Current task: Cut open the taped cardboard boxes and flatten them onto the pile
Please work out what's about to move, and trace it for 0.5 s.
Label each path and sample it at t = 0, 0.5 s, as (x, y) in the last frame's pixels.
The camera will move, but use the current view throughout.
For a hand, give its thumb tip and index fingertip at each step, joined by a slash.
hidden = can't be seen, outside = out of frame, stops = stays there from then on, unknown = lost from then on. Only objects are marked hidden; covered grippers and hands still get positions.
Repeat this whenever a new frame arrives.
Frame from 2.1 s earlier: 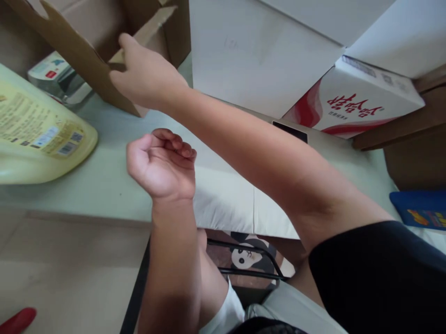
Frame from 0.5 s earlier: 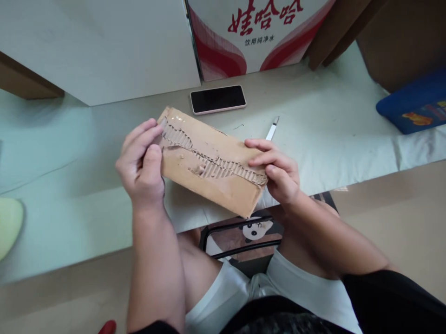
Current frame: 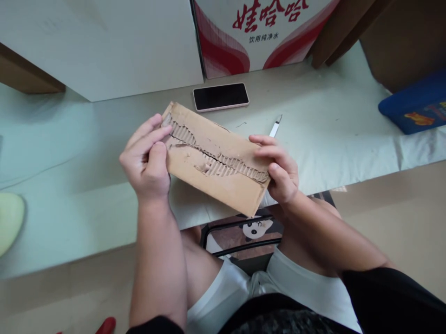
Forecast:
small brown cardboard box: (216, 160) (169, 116)
left hand: (163, 145)/(169, 127) (127, 131)/(149, 130)
right hand: (269, 168)/(252, 153) (250, 172)/(224, 149)

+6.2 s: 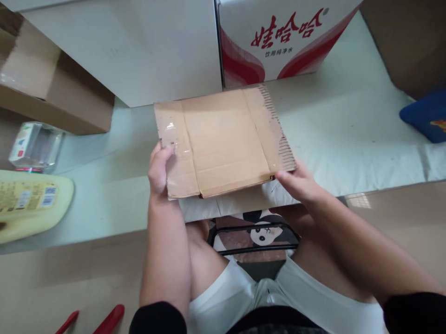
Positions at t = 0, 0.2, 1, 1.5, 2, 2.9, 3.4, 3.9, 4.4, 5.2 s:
small brown cardboard box: (223, 142) (234, 142) (246, 144) (231, 152) (220, 134) hidden hidden outside (358, 28) (358, 28)
left hand: (173, 144)/(177, 141) (181, 144)/(191, 148) (185, 145)/(189, 142) unknown
right hand: (272, 173)/(261, 156) (266, 182)/(256, 170) (295, 149)/(283, 156) (302, 148)/(292, 161) (290, 146)/(280, 147) unknown

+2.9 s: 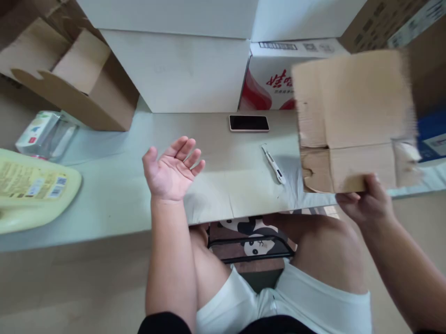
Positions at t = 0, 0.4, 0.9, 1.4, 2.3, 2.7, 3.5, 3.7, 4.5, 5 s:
small brown cardboard box: hidden hidden (347, 68) (336, 91) stops
small brown cardboard box: (77, 79) (77, 79) (77, 79) (77, 79) (79, 76) (167, 140) (233, 173) (234, 174) (216, 133) (229, 156)
left hand: (148, 140)/(182, 139) (161, 139)/(176, 151) (161, 138)/(174, 146) (158, 146)/(167, 148) (128, 163)/(133, 168) (80, 188)/(92, 194) (199, 142)/(206, 150) (212, 143)/(205, 131) (204, 138)/(212, 145) (221, 144)/(214, 144)

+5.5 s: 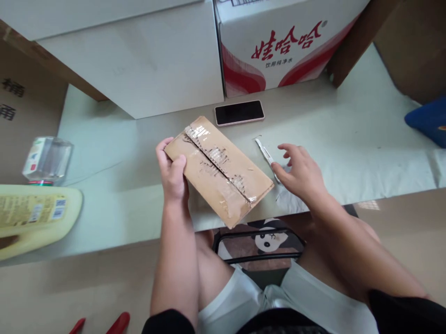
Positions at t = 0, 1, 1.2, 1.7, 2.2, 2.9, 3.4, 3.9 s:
white utility knife: (267, 158) (323, 233) (303, 233) (287, 230) (333, 185) (281, 151) stops
left hand: (184, 153)/(172, 142) (182, 151)/(174, 145) (180, 150)/(173, 144) (181, 151)/(172, 145) (180, 151)/(173, 144) (190, 160)/(193, 153) (199, 170)/(193, 148) (161, 152)/(183, 153)
right hand: (274, 164)/(277, 150) (307, 235)/(282, 228) (281, 239)/(272, 236) (269, 226)/(265, 230) (304, 176)/(296, 174) (261, 178)/(260, 169) (257, 182)/(252, 178) (255, 199)/(243, 170)

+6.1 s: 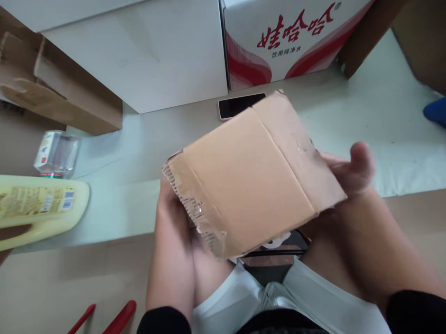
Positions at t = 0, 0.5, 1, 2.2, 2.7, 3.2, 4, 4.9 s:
small brown cardboard box: (251, 176) (258, 182) (253, 178) hidden outside (414, 8) (395, 19) (395, 19)
small brown cardboard box: (66, 91) (66, 91) (66, 91) (66, 91) (66, 91) (66, 91) (66, 91) (48, 125)
right hand: (347, 148)/(285, 169) (313, 160)/(285, 161) (291, 150)/(306, 127) unknown

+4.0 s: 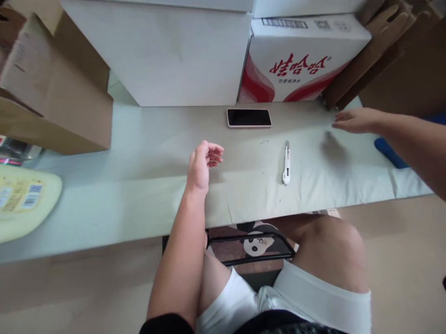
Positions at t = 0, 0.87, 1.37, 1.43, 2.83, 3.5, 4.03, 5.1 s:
small brown cardboard box: (56, 93) (24, 100) (227, 170) (242, 168) (240, 130) (242, 161) (232, 169) (229, 159)
white utility knife: (286, 163) (286, 163) (286, 163) (286, 163) (286, 163) (286, 163) (287, 160) (334, 198)
left hand: (202, 135)/(221, 151) (81, 173)/(101, 171) (92, 167)/(135, 152) (122, 163)/(174, 154) (205, 147)/(223, 150) unknown

